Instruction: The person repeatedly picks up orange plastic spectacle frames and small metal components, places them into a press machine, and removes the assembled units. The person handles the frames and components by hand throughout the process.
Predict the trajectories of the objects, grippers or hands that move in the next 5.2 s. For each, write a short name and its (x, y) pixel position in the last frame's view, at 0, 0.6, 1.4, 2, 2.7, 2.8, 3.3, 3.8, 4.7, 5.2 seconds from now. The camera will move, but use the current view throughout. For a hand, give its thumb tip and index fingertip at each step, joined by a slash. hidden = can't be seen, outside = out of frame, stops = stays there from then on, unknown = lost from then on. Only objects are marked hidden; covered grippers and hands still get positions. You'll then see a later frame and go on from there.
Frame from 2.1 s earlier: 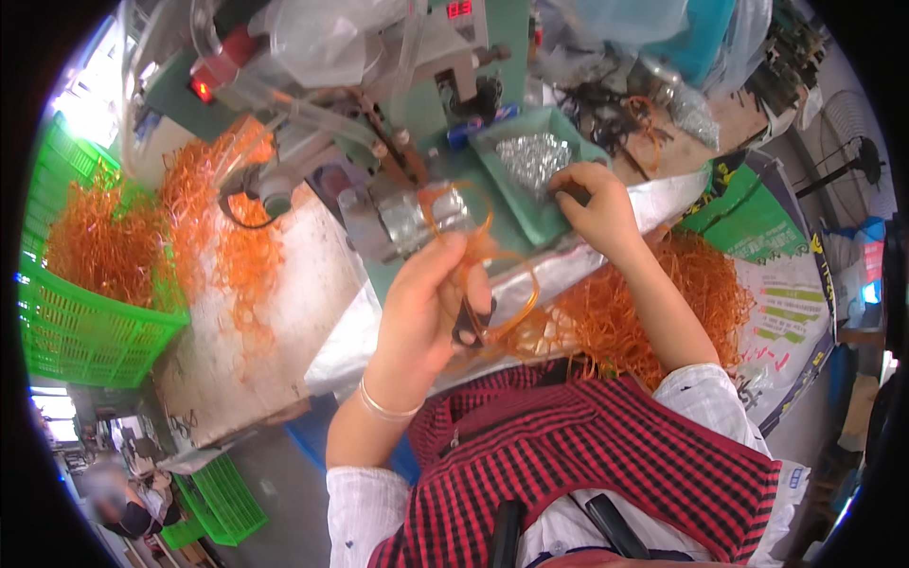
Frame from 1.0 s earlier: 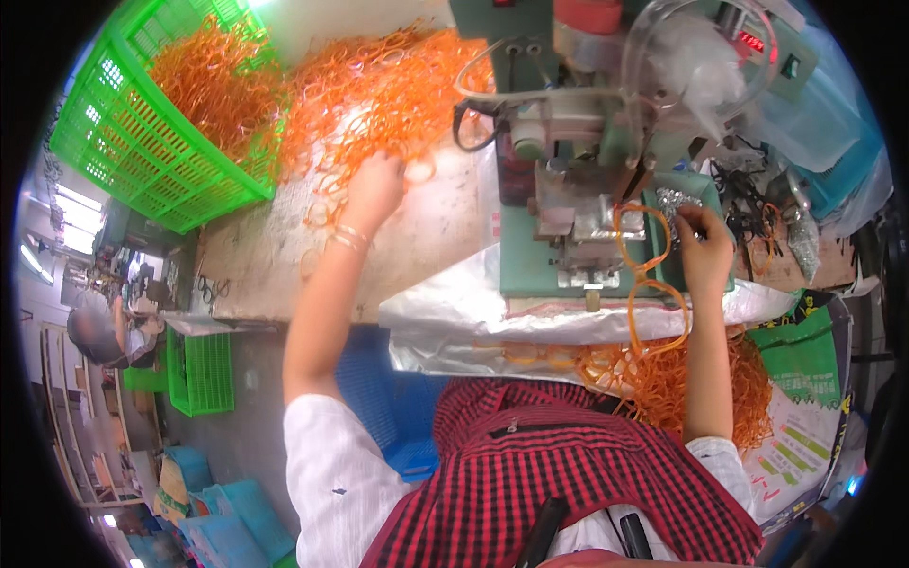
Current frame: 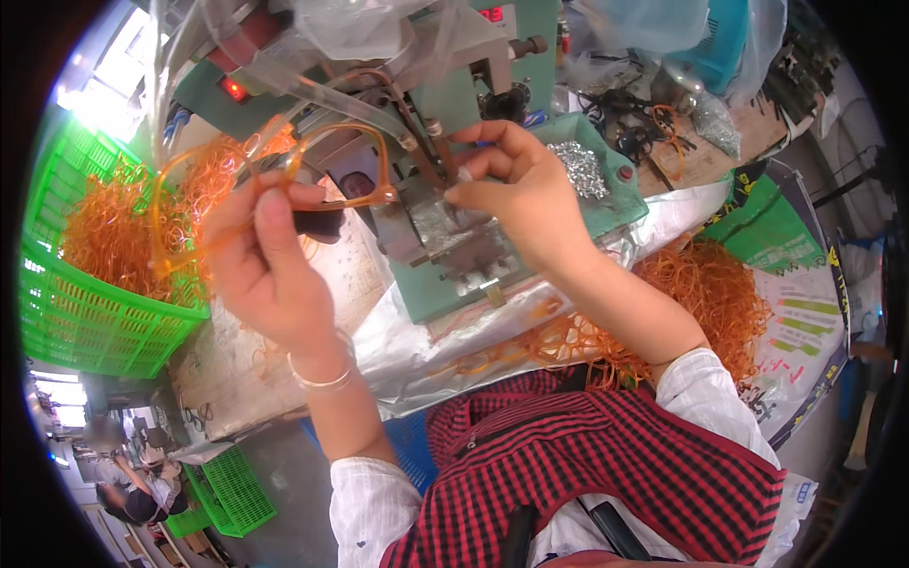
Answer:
orange plastic spectacle frame: (273, 173) (511, 251) (505, 258) (505, 258) hidden hidden hidden hidden hidden hidden
orange plastic spectacle frame: hidden hidden hidden (332, 291) (289, 202) (298, 207) (507, 252) (506, 264) stops
left hand: (265, 197)/(261, 176) (480, 239)/(517, 247) (279, 243)/(281, 235) (340, 331)/(349, 316) (273, 220)/(254, 204) (303, 235)/(288, 221) (497, 267)/(502, 269) (356, 327)/(358, 315) (282, 264)/(288, 269) (311, 277)/(311, 270)
right hand: (453, 196)/(456, 142) (601, 192)/(598, 175) (589, 161)/(586, 151) (591, 212)/(583, 195) (452, 195)/(448, 144) (470, 210)/(457, 152) (589, 197)/(589, 182) (580, 195)/(580, 188) (616, 208)/(615, 194) (471, 186)/(468, 140)

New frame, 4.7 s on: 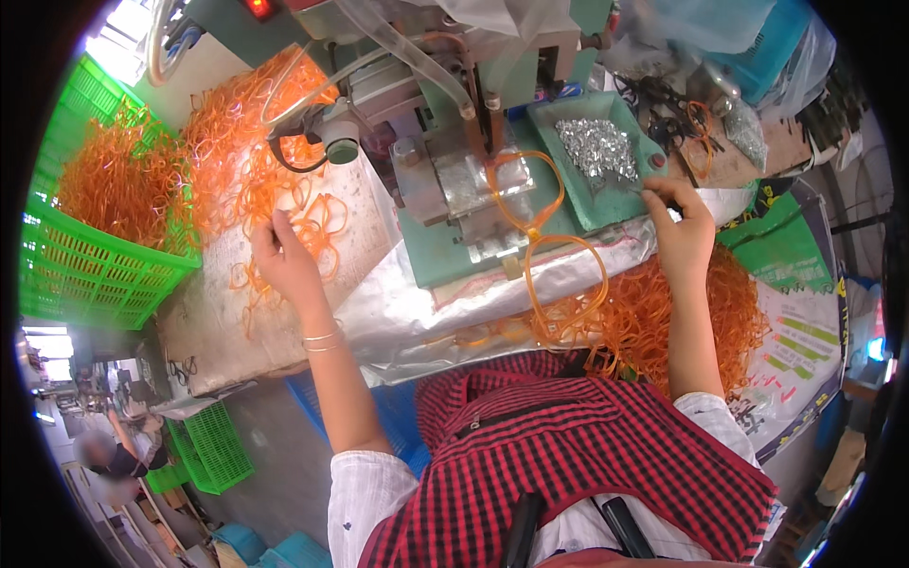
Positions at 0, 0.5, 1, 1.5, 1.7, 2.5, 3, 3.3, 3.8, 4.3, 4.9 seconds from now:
orange plastic spectacle frame: hidden (320, 220) (315, 103) (314, 96) (321, 122) (549, 229) (536, 235) (536, 235) (536, 235) (536, 235) hidden
orange plastic spectacle frame: hidden hidden hidden hidden hidden hidden hidden hidden hidden (289, 214) (549, 229)
left hand: (281, 213)/(287, 219) (313, 228)/(314, 221) (289, 135)/(276, 123) (289, 118)/(279, 109) (302, 152)/(296, 137) (527, 253)/(536, 246) (219, 249)/(214, 252) (303, 214)/(293, 226) (326, 221)/(314, 233) (279, 224)/(267, 210) (528, 244)/(536, 244)
right hand: (645, 197)/(646, 183) (507, 147)/(508, 99) (491, 146)/(507, 107) (482, 143)/(505, 120) (501, 174)/(508, 113) (605, 178)/(608, 174) (614, 160)/(612, 147) (627, 175)/(627, 166) (568, 164)/(563, 133) (501, 150)/(502, 100) (639, 145)/(646, 111)

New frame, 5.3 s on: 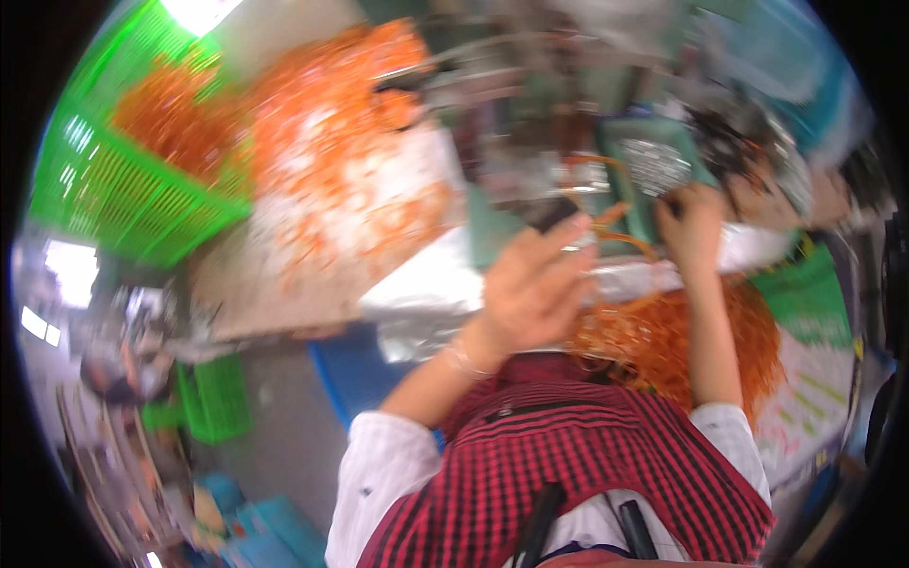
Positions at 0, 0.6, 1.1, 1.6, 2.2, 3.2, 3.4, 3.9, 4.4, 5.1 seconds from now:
orange plastic spectacle frame: hidden hidden hidden (379, 226) (416, 71) (601, 227) (601, 227) (601, 227) (601, 227) hidden
left hand: (574, 272)/(578, 255) (301, 254)/(293, 250) (360, 168)/(378, 170) (382, 200)/(398, 182) (443, 80)/(462, 67) (542, 274)/(553, 275) (317, 249)/(309, 244) (328, 200)/(327, 204) (358, 164)/(353, 164) (449, 153)/(438, 135)
right hand: (664, 205)/(670, 202) (669, 180)/(669, 171) (677, 223)/(676, 205) (580, 151)/(589, 104) (583, 166)/(590, 109) (665, 200)/(668, 193) (679, 194)/(680, 185) (710, 232)/(713, 221) (590, 144)/(593, 109) (588, 176)/(588, 113)

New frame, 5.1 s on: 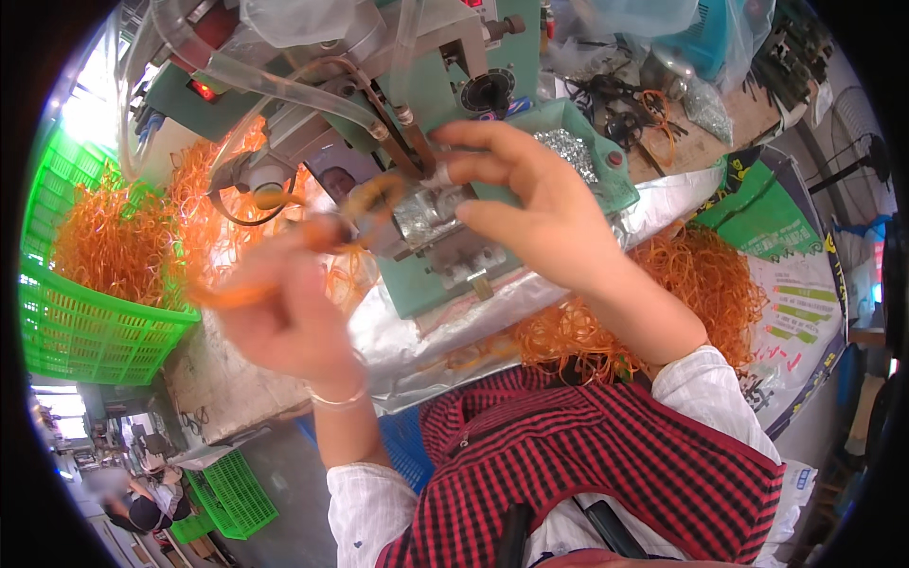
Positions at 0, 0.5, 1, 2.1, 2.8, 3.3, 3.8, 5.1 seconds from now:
orange plastic spectacle frame: (301, 239) (487, 255) (486, 258) (486, 258) hidden hidden hidden hidden
orange plastic spectacle frame: hidden hidden hidden (316, 270) (487, 263) stops
left hand: (308, 250)/(290, 241) (481, 274)/(492, 273) (236, 304)/(221, 302) (318, 280)/(314, 276) (454, 281)/(458, 276) (486, 316)/(491, 301) (308, 281)/(300, 282) (236, 264)/(223, 250)
right hand: (466, 205)/(449, 139) (582, 197)/(579, 189) (578, 163)/(572, 152) (454, 178)/(450, 133) (530, 174)/(515, 118) (565, 185)/(568, 181) (549, 158)/(545, 148) (444, 187)/(441, 133)

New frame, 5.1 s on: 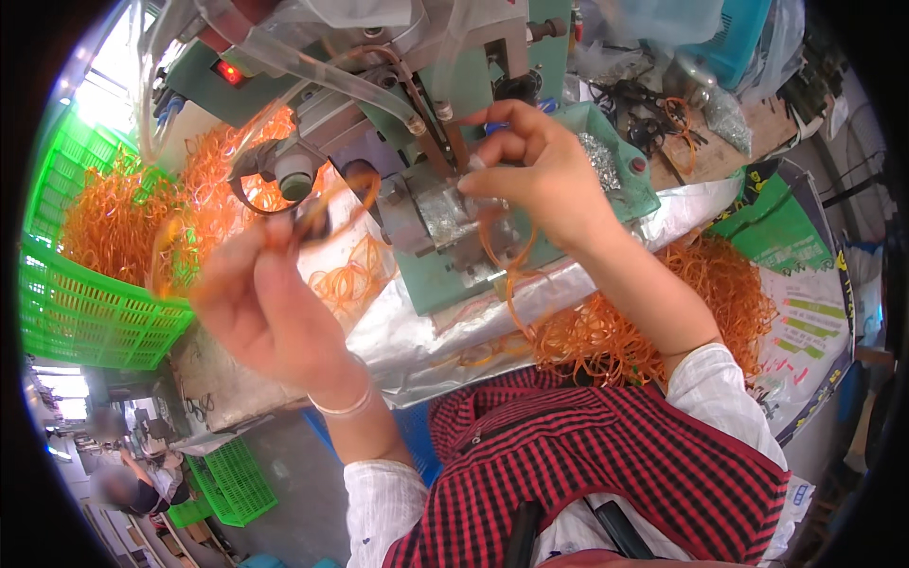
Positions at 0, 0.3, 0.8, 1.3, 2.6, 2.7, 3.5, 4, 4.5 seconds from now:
orange plastic spectacle frame: (270, 227) (344, 241) (517, 255) (519, 263) (519, 263) (519, 263) hidden hidden hidden
orange plastic spectacle frame: hidden hidden hidden hidden (277, 263) (270, 258) (512, 254) (519, 252) (519, 252)
left hand: (256, 253)/(243, 239) (362, 251)/(340, 240) (504, 270)/(508, 267) (262, 380)/(231, 375) (273, 274)/(270, 265) (254, 277)/(250, 260) (501, 266)/(508, 265) (371, 286)/(363, 270) (310, 242)/(307, 233)
right hand: (469, 184)/(467, 131) (493, 196)/(483, 135) (584, 196)/(589, 189) (584, 183)/(591, 183) (475, 176)/(468, 128) (473, 175)/(464, 129) (595, 197)/(598, 189) (601, 174)/(604, 170) (596, 174)/(596, 164)

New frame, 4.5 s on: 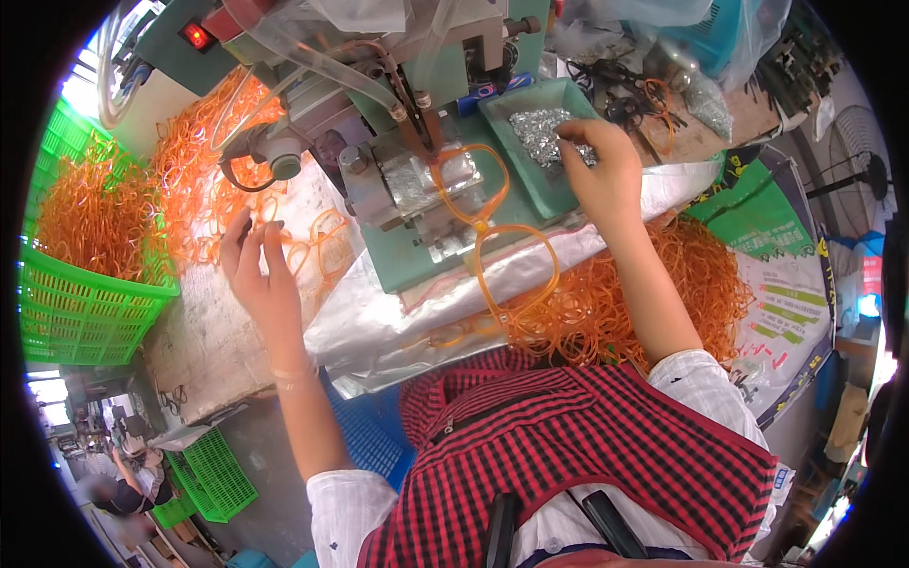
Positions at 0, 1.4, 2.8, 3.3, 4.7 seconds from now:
orange plastic spectacle frame: hidden (228, 169) (477, 229) (489, 228) (489, 228)
left hand: (270, 228)/(267, 219) (226, 187)/(195, 179) (467, 239)/(474, 242) (309, 264)/(295, 246) (227, 259)/(212, 211)
right hand: (566, 149)/(566, 139) (417, 159)/(427, 97) (560, 175)/(560, 169) (563, 131)/(565, 121) (429, 155)/(427, 102)

